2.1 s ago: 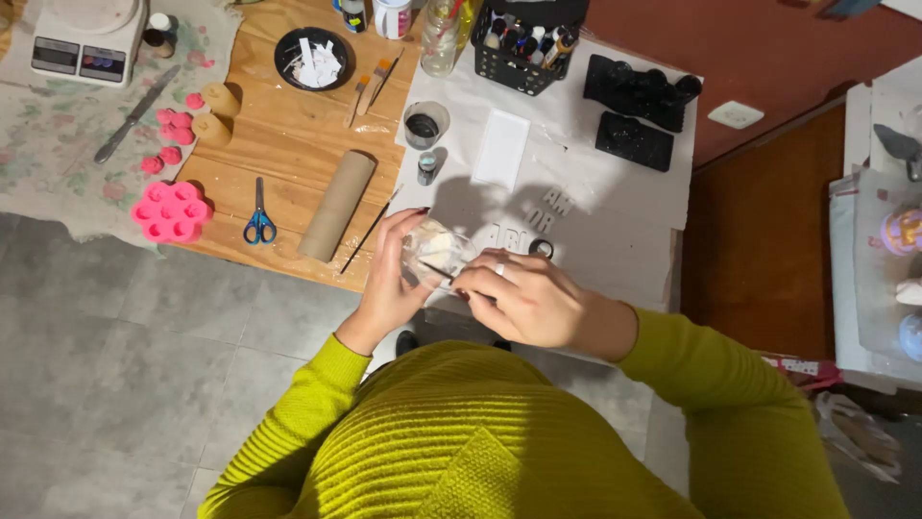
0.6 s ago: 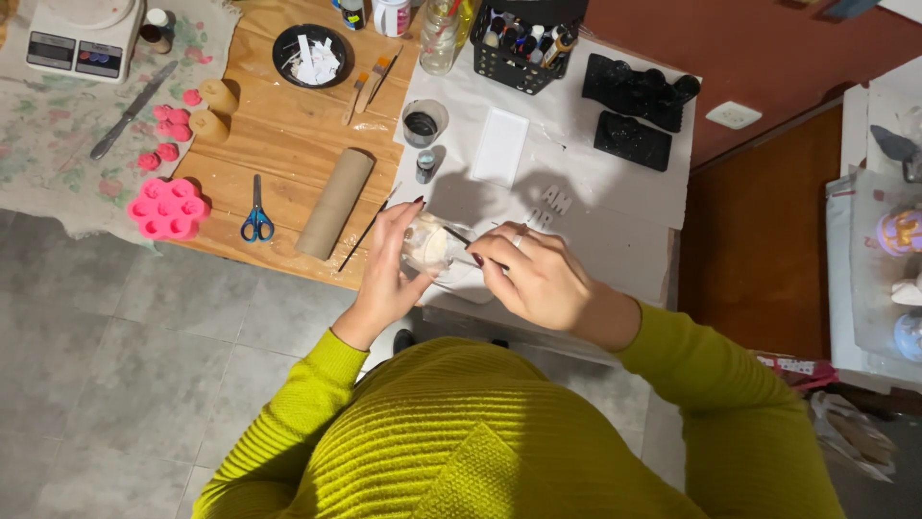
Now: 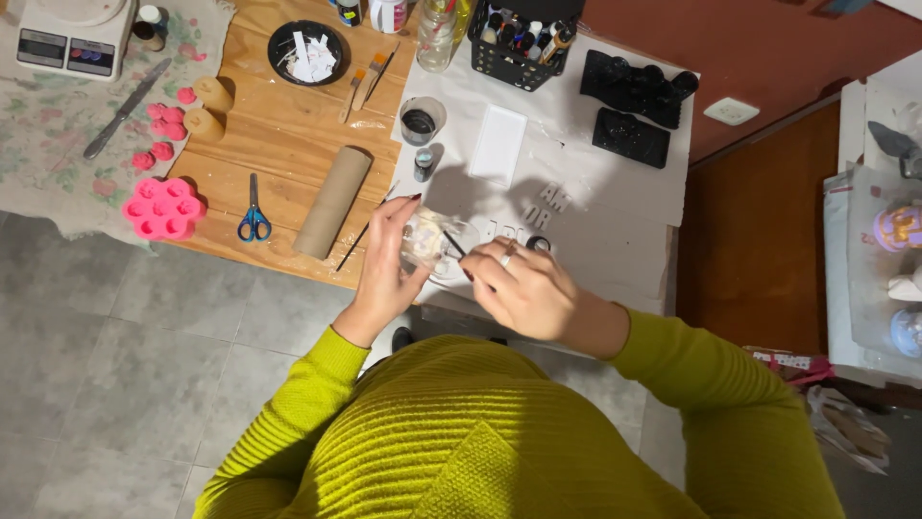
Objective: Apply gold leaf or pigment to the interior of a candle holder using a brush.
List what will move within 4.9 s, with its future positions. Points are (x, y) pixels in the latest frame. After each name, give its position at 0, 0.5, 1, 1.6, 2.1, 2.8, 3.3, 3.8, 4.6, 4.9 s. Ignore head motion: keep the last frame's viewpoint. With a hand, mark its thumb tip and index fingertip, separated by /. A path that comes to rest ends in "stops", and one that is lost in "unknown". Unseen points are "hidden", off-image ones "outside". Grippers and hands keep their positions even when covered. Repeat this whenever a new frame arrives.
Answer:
clear glass candle holder: (435, 242) (434, 242) (433, 240) (433, 239) (432, 239) (422, 229) (421, 226) (423, 226) (424, 241) (426, 241)
thin black paintbrush: (464, 255) (470, 247) (467, 260) (468, 261) (474, 235) (437, 227) (438, 222) (441, 238) (449, 240) (449, 252)
right hand: (476, 275)/(469, 263) (484, 263)/(476, 250) (478, 265)/(472, 257) (482, 251)/(476, 243) (485, 241)/(479, 234) (443, 237)/(438, 225) (452, 235)/(445, 224) (453, 246)/(442, 234) (464, 251)/(454, 243) (466, 265)/(457, 257)

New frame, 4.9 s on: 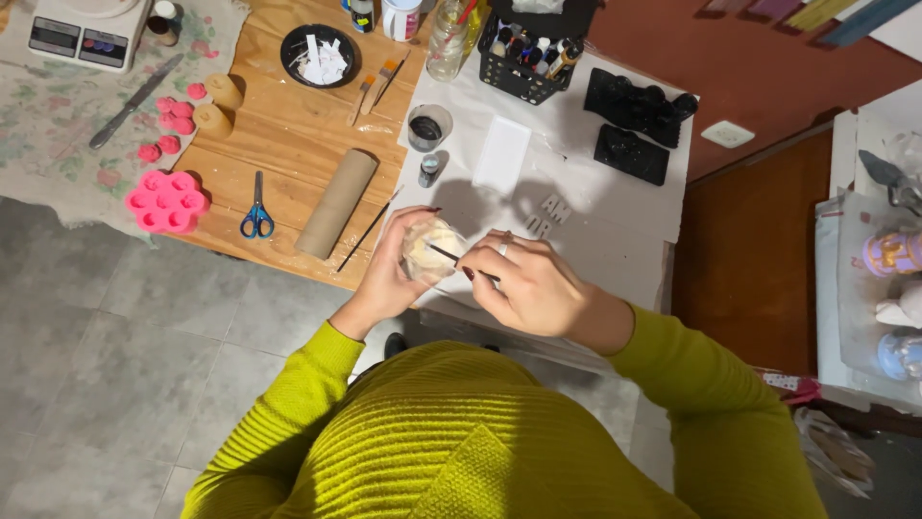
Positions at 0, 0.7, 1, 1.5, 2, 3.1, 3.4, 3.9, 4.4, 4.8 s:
clear glass candle holder: (434, 251) (439, 242) (449, 226) (459, 224) (461, 213) (482, 156) (484, 159) (495, 157) (497, 152) (501, 148)
thin black paintbrush: (460, 261) (474, 248) (492, 213) (496, 188) (499, 191) (514, 93) (517, 93) (534, 88) (540, 91) (549, 90)
left hand: (450, 272)/(433, 215) (446, 269)/(427, 222) (464, 265)/(430, 210) (467, 264)/(445, 209) (469, 256)/(452, 200) (496, 202)/(456, 135) (497, 202)/(457, 133) (508, 206)/(471, 130) (512, 211)/(486, 137) (515, 201)/(478, 116)
right hand: (475, 274)/(467, 265) (483, 254)/(482, 249) (504, 203)/(498, 206) (513, 172)/(503, 183) (517, 170)/(507, 183) (533, 15)/(528, 56) (526, 21)/(526, 61) (542, 17)/(542, 58) (570, 13)/(556, 52) (570, 12)/(565, 57)

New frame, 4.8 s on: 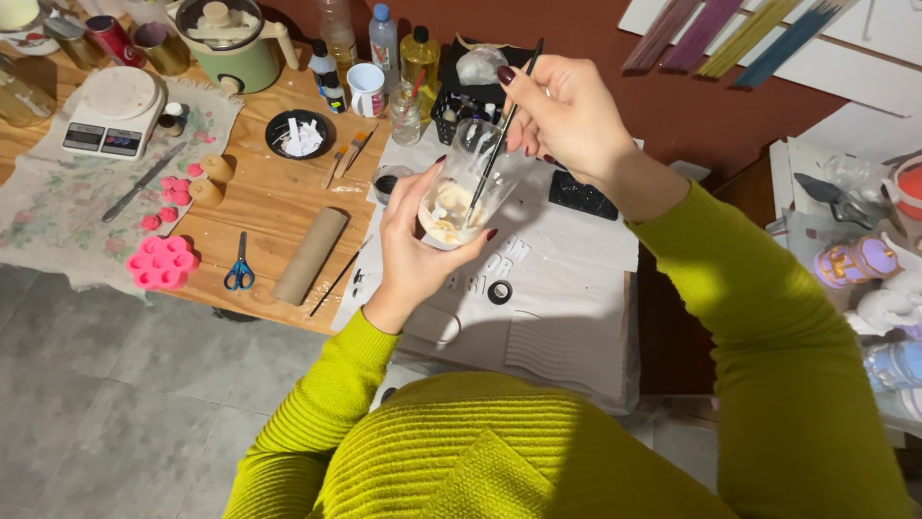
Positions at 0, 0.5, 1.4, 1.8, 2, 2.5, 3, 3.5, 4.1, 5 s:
thin black paintbrush: (503, 136) (514, 129) (498, 158) (501, 155) (506, 152) (503, 156) (505, 140) (500, 120) (500, 120) (508, 133)
left hand: (486, 233)/(442, 163) (491, 230)/(444, 155) (476, 227)/(444, 185) (479, 229)/(431, 188) (478, 226)/(441, 188) (484, 231)/(458, 188) (480, 239)/(434, 182) (473, 229)/(429, 166) (478, 229)/(420, 162) (477, 227)/(420, 164)
right hand: (508, 72)/(512, 107) (524, 64)/(521, 100) (496, 144)/(486, 172) (499, 138)/(490, 168) (505, 134)/(494, 166) (505, 136)/(495, 167) (504, 120)/(497, 121) (483, 202)/(470, 145) (479, 199)/(463, 147) (528, 81)/(522, 113)

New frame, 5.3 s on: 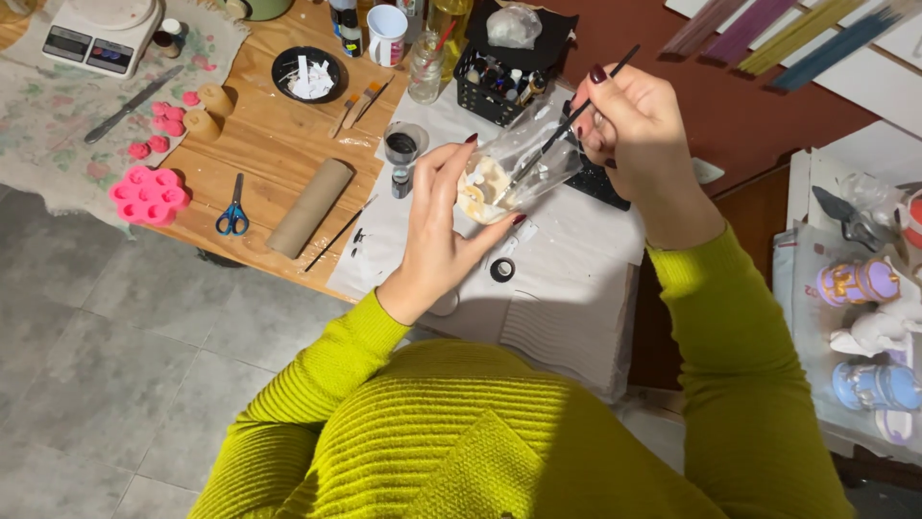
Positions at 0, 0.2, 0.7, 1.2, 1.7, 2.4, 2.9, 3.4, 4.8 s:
clear glass candle holder: (517, 163) (518, 163) (513, 177) (482, 213) (473, 226) (469, 225) (476, 225) (476, 227) (493, 225)
thin black paintbrush: (566, 125) (567, 126) (576, 139) (521, 183) (531, 251) (510, 241) (537, 237) (532, 252) (541, 257)
left hand: (513, 216)/(472, 143) (514, 218)/(472, 144) (511, 224)/(472, 153) (498, 245)/(466, 171) (477, 246)/(459, 179) (479, 245)/(458, 176) (483, 249)/(468, 178) (483, 248)/(467, 178) (480, 240)/(476, 171)
right hand: (597, 76)/(585, 105) (593, 77)/(583, 109) (583, 114)/(571, 139) (517, 188)/(512, 180) (531, 260)/(529, 250) (520, 259)/(513, 250) (535, 245)/(532, 233) (536, 264)/(534, 252) (552, 269)/(547, 258)

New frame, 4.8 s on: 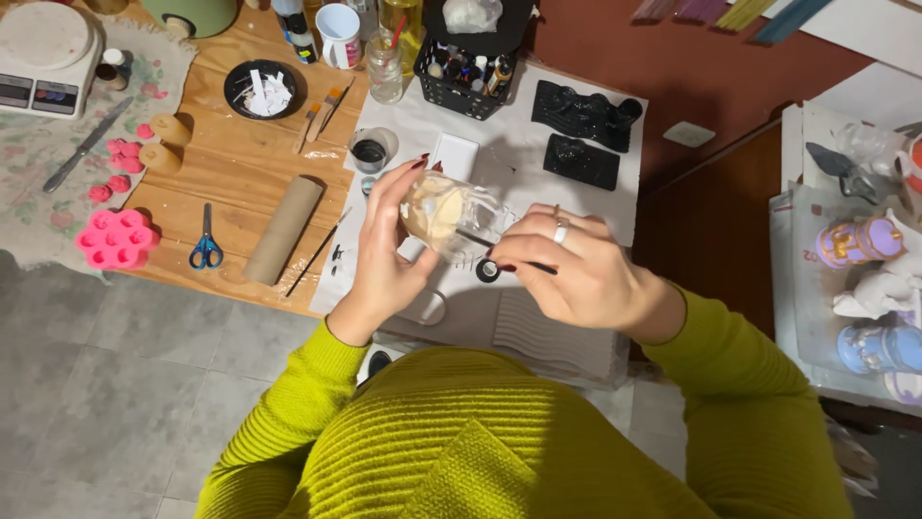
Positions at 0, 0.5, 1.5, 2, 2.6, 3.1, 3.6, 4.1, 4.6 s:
clear glass candle holder: (451, 221) (451, 219) (453, 205) (460, 207) (470, 207) (471, 207) (472, 208) (472, 193) (482, 188)
thin black paintbrush: (498, 251) (508, 225) (489, 219) (506, 199) (508, 207) (526, 203) (531, 202) (539, 171) (541, 160)
left hand: (442, 237)/(421, 168) (448, 239)/(426, 170) (453, 242)/(424, 169) (468, 245)/(433, 170) (464, 244)/(440, 167) (470, 241)/(441, 167) (465, 241)/(445, 171) (476, 236)/(435, 175) (486, 232)/(444, 169)
right hand: (513, 260)/(503, 251) (518, 236)/(507, 226) (491, 219)/(490, 212) (509, 201)/(502, 193) (515, 210)/(508, 204) (523, 202)/(526, 195) (532, 197)/(530, 200) (555, 147)/(542, 171) (574, 117)/(554, 148)

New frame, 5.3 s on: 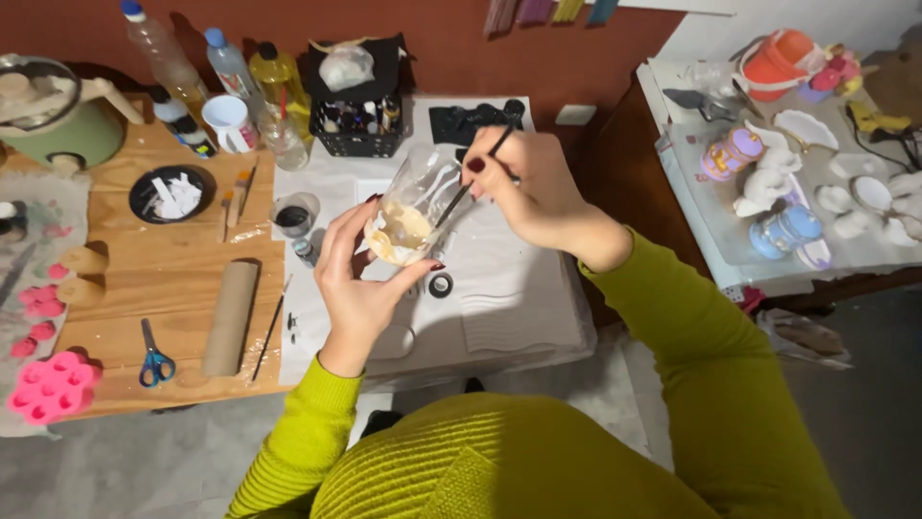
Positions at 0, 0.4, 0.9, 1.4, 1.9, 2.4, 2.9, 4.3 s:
clear glass candle holder: (416, 206) (429, 213) (426, 218) (424, 221) (418, 232) (400, 253) (388, 260) (389, 255)
thin black paintbrush: (470, 185) (468, 179) (459, 181) (474, 191) (456, 194) (443, 259) (432, 267) (427, 247)
left hand: (435, 261)/(377, 200) (443, 264)/(390, 203) (442, 270)/(389, 206) (440, 270)/(386, 210) (435, 276)/(384, 219) (415, 274)/(366, 223) (413, 277)/(360, 230) (410, 274)/(356, 224)
right hand: (476, 158)/(475, 176) (479, 127)/(475, 164) (470, 169)/(462, 190) (482, 168)/(477, 185) (469, 183)/(463, 201) (448, 261)/(445, 258) (431, 288)/(428, 275) (436, 262)/(432, 258)

